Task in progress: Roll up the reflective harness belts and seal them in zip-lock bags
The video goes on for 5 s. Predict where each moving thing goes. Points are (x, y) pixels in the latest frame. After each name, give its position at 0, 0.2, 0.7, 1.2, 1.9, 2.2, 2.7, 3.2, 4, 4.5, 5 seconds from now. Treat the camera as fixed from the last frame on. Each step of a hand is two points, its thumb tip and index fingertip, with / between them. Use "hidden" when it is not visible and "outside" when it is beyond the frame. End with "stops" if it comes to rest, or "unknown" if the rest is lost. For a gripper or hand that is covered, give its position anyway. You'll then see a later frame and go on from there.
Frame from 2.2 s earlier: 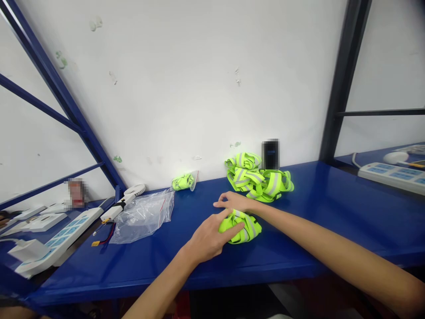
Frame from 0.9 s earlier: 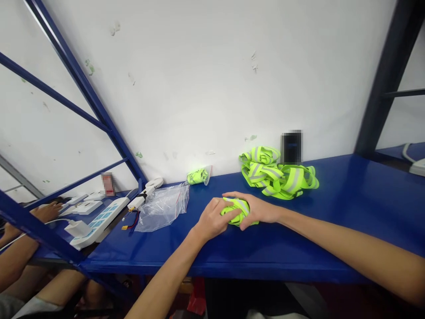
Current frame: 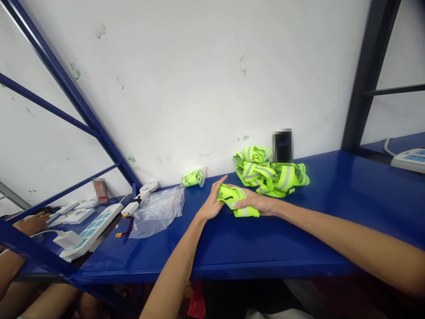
neon yellow reflective harness belt: (236, 200) (238, 205) (229, 199) (234, 195) (229, 201) (238, 198) (239, 204) (241, 205) (233, 199) (230, 199) (232, 192)
clear zip-lock bag: hidden hidden hidden (162, 204) (198, 200) (204, 199) (205, 201) (204, 202) (201, 204) (201, 201) (206, 197)
left hand: (229, 199)/(227, 177) (234, 208)/(229, 181) (225, 197)/(216, 178) (179, 226)/(172, 196) (222, 212)/(220, 185) (233, 216)/(227, 185) (240, 222)/(232, 189) (244, 224)/(234, 188) (232, 212)/(229, 188) (226, 210)/(224, 185) (231, 203)/(226, 187)
right hand: (235, 207)/(225, 187) (239, 212)/(227, 202) (225, 211)/(225, 192) (234, 208)/(230, 179) (230, 215)/(222, 188) (236, 210)/(231, 189) (236, 191)/(231, 195) (237, 193)/(238, 193) (238, 216)/(227, 188) (236, 202)/(225, 194) (235, 197)/(228, 186)

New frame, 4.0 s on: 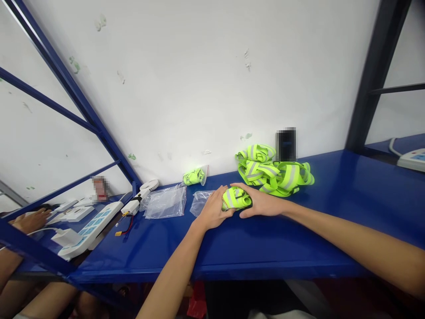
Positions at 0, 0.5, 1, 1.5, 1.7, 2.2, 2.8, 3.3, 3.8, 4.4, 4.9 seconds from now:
neon yellow reflective harness belt: (236, 198) (232, 198) (236, 191) (236, 199) (236, 201) (228, 194) (231, 207) (215, 199) (214, 207) (217, 209) (217, 212)
clear zip-lock bag: (203, 203) (203, 200) (208, 196) (211, 198) (211, 199) (218, 196) (229, 208) (219, 203) (220, 205) (220, 208) (221, 209)
left hand: (234, 211)/(231, 187) (229, 209)/(227, 184) (234, 202)/(228, 186) (239, 212)/(234, 191) (240, 210)/(239, 192) (232, 202)/(230, 184) (240, 213)/(242, 197) (250, 221)/(255, 204) (230, 185)/(234, 180) (228, 179)/(227, 183) (228, 182)/(230, 184)
right hand: (241, 216)/(230, 187) (239, 201)/(228, 193) (239, 196)/(231, 185) (240, 204)/(231, 198) (240, 204)/(230, 196) (237, 192)/(234, 176) (237, 208)/(225, 193) (242, 202)/(231, 199) (242, 183)/(240, 184) (236, 200)/(236, 199) (232, 193)/(233, 195)

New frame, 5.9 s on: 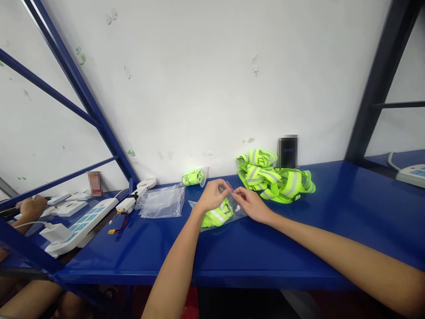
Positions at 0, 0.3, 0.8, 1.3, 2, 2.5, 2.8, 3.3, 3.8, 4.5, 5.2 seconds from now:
neon yellow reflective harness belt: (216, 214) (216, 214) (218, 214) (217, 213) (217, 212) (217, 212) (217, 212) (218, 213) (220, 213) (222, 214) (217, 177)
clear zip-lock bag: (220, 212) (220, 212) (220, 212) (219, 211) (219, 209) (219, 209) (219, 210) (220, 210) (221, 211) (223, 212) (219, 176)
left hand: (230, 190)/(231, 192) (230, 189)/(230, 190) (231, 188)/(229, 191) (227, 186)/(226, 190) (224, 183)/(223, 190) (224, 182)/(223, 190) (224, 182)/(223, 190) (222, 184)/(223, 190) (228, 186)/(229, 190) (230, 185)/(231, 190) (224, 193)/(223, 187)
right hand: (233, 195)/(233, 199) (233, 197)/(235, 202) (233, 195)/(235, 200) (235, 196)/(238, 202) (236, 196)/(237, 202) (237, 198)/(237, 202) (236, 197)/(237, 202) (236, 197)/(236, 201) (234, 195)/(238, 201) (236, 193)/(240, 201) (222, 166)/(226, 164)

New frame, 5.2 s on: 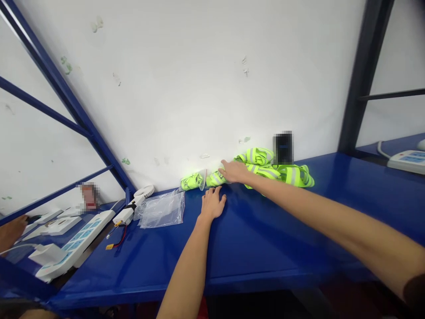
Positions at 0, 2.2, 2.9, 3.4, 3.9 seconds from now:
neon yellow reflective harness belt with black buckle: (256, 162) (228, 194) (223, 208) (210, 162) (229, 197)
right hand: (221, 167)/(224, 164) (223, 127)/(226, 121) (230, 222)/(226, 219) (193, 115)/(192, 117) (209, 111)/(206, 108)

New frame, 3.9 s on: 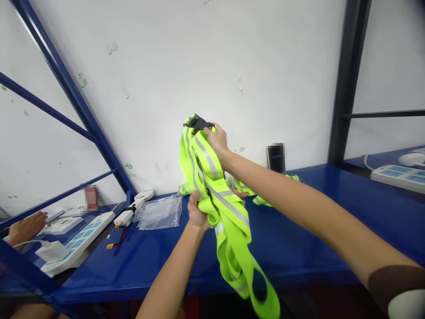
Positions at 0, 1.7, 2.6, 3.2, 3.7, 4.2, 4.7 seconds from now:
neon yellow reflective harness belt with black buckle: (218, 204) (238, 252) (237, 246) (229, 241) (227, 230) (232, 222) (230, 224)
left hand: (198, 188)/(228, 189) (213, 202)/(212, 190) (232, 213)/(230, 197) (224, 209)/(226, 204) (220, 204)/(218, 189) (215, 192)/(225, 192) (219, 203)/(216, 187)
right hand: (205, 128)/(203, 124) (227, 206)/(222, 192) (231, 195)/(222, 181) (233, 199)/(230, 176) (226, 203)/(218, 194) (235, 202)/(223, 195) (227, 206)/(225, 187)

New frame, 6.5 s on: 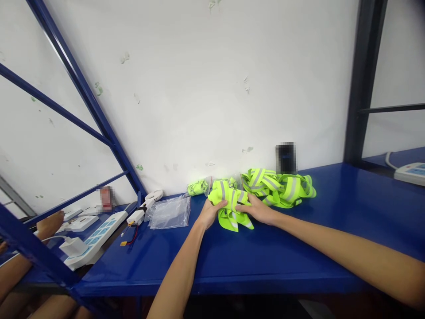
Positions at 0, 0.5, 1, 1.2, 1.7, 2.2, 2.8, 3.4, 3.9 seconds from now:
neon yellow reflective harness belt with black buckle: (230, 204) (231, 205) (233, 203) (237, 198) (234, 196) (230, 201) (234, 202) (231, 211) (231, 213)
left hand: (227, 202)/(227, 192) (224, 202)/(230, 194) (224, 194)/(231, 189) (229, 200)/(238, 194) (236, 204)/(236, 199) (222, 202)/(226, 191) (234, 201)/(230, 195) (226, 199)/(231, 200) (225, 198)/(219, 207)
right hand: (235, 207)/(231, 196) (238, 219)/(230, 183) (234, 208)/(229, 185) (235, 194)/(237, 177) (241, 200)/(233, 184) (243, 207)/(229, 192) (246, 208)/(231, 191) (231, 216)/(227, 197) (239, 222)/(222, 216)

